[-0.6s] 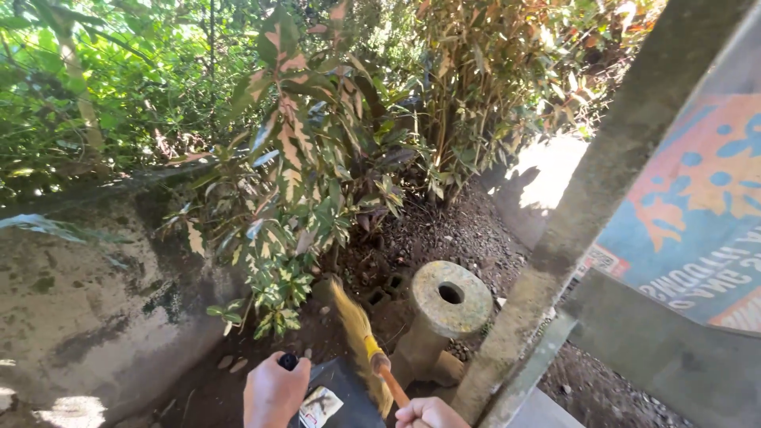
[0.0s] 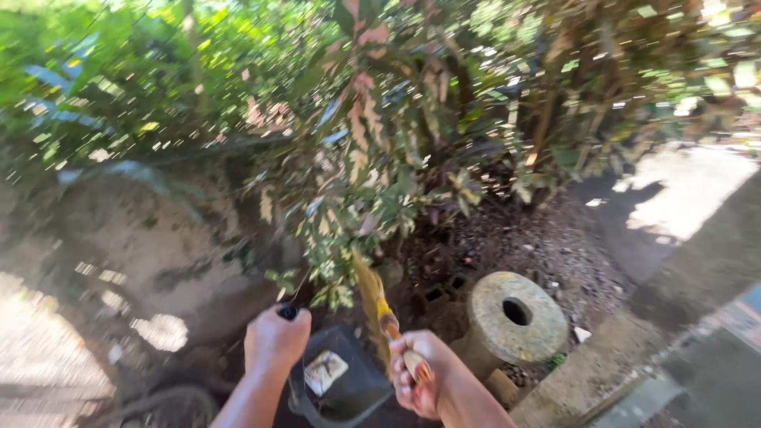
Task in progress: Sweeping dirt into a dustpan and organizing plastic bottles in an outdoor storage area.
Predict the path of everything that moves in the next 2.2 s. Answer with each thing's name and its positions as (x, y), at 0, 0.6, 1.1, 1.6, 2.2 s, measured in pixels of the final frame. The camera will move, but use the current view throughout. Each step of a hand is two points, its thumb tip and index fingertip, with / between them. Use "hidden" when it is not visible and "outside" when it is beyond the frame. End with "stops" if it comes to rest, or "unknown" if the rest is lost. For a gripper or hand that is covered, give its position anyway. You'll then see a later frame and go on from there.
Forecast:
dark gray long-handled dustpan: (337, 374) outside outside hidden hidden
yellow broom with orange handle: (388, 323) (345, 358) outside outside hidden
left hand: (305, 312)/(294, 315) (233, 409)/(219, 421) outside unknown
right hand: (393, 348)/(407, 359) (344, 370)/(360, 380) outside outside unknown

